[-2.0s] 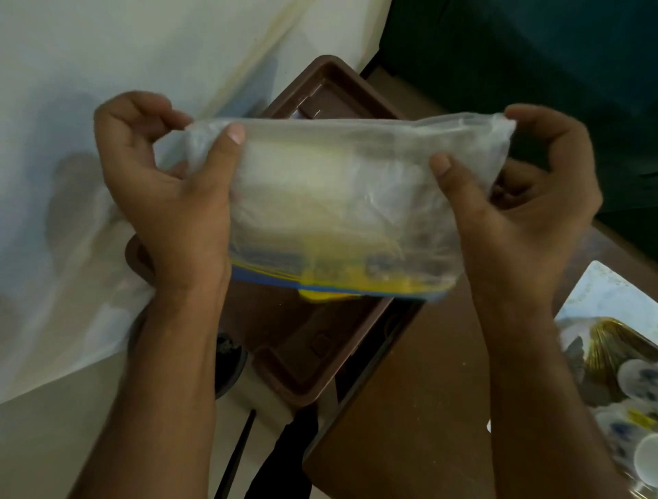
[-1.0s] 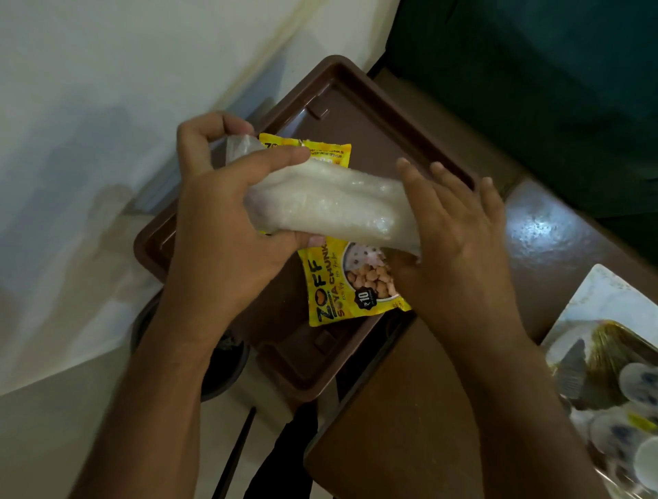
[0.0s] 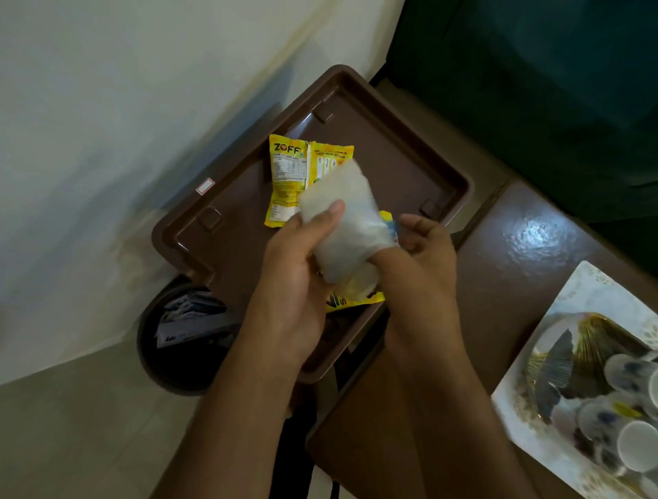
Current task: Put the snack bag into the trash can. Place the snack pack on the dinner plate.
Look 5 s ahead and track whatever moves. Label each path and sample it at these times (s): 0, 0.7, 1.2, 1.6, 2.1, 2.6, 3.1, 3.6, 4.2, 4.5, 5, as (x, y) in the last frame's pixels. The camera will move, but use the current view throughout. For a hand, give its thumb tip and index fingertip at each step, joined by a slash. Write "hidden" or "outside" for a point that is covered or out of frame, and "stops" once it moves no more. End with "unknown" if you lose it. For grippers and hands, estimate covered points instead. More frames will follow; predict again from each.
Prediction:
clear zip bag with blue seal: (347, 226) (231, 276) (87, 366) (224, 293) stops
yellow Zoff soya chunks packet: (306, 180) (306, 180) (306, 180) (306, 180) (306, 180) (306, 180) (309, 185) (354, 179) (295, 198) (290, 211) (277, 205)
yellow Zoff soya chunks packet: (355, 288) (355, 288) (355, 288) (355, 288) (355, 288) (355, 288) (355, 288) (355, 288) (355, 288) (362, 256) (376, 206)
left hand: (342, 219)/(346, 206) (225, 279)/(199, 245) (121, 380)/(79, 373) (170, 391)/(145, 367) (166, 335)/(140, 313) (277, 239)/(262, 215) (311, 195)/(294, 182) (289, 179)/(281, 160) (275, 194)/(280, 182) (277, 203)/(263, 184) (348, 212)/(347, 210)
right hand: (368, 243)/(398, 218) (259, 276)/(250, 251) (132, 334)/(116, 334) (211, 352)/(187, 331) (186, 325)/(172, 299) (338, 210)/(342, 192) (329, 190)/(340, 171) (348, 188)/(358, 172) (357, 224)/(392, 193) (345, 257)/(389, 209) (375, 219)/(385, 202)

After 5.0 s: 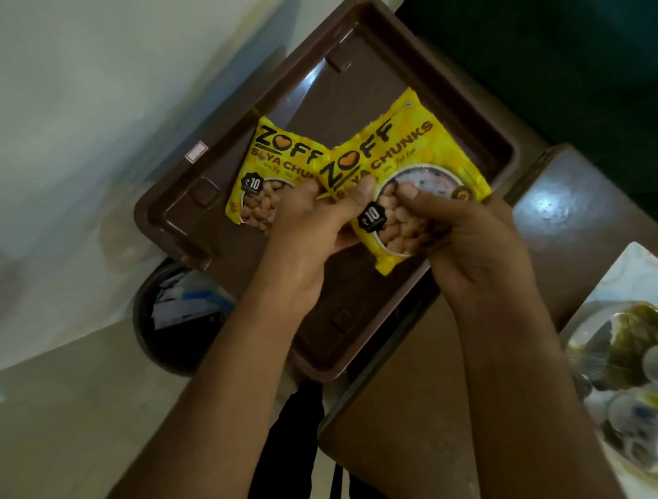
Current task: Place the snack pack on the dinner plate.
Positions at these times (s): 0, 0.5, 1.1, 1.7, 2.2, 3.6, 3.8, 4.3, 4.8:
yellow Zoff soya chunks packet: (278, 177) (278, 177) (278, 177) (283, 181) (291, 196) outside outside (629, 367) (604, 359)
yellow Zoff soya chunks packet: (404, 180) (393, 209) (386, 206) (384, 197) (397, 201) outside outside outside outside
left hand: (367, 188)/(365, 184) (382, 207)/(374, 181) (379, 200)/(368, 180) (287, 181)/(248, 141) (301, 199)/(273, 165) outside outside (634, 349)/(638, 340) (620, 347)/(595, 317)
right hand: (401, 196)/(412, 174) (406, 206)/(419, 180) (388, 211)/(392, 192) (375, 201)/(391, 183) (398, 198)/(405, 181) outside outside outside outside

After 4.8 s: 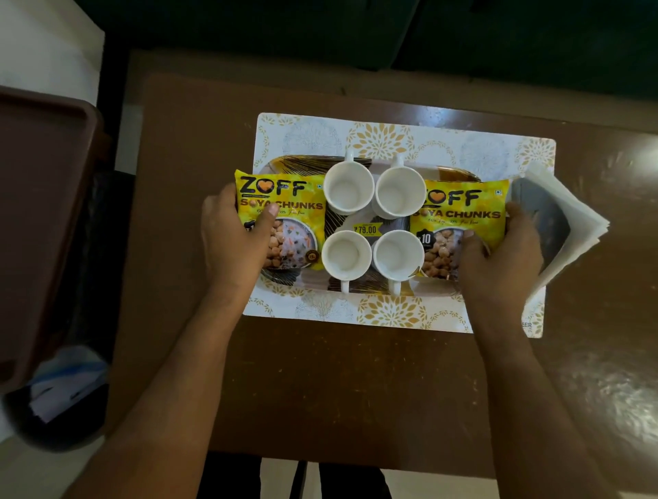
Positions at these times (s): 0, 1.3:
left hand: (273, 203)/(250, 191) (353, 277)/(322, 231)
right hand: (474, 233)/(505, 205) (391, 267)/(432, 234)

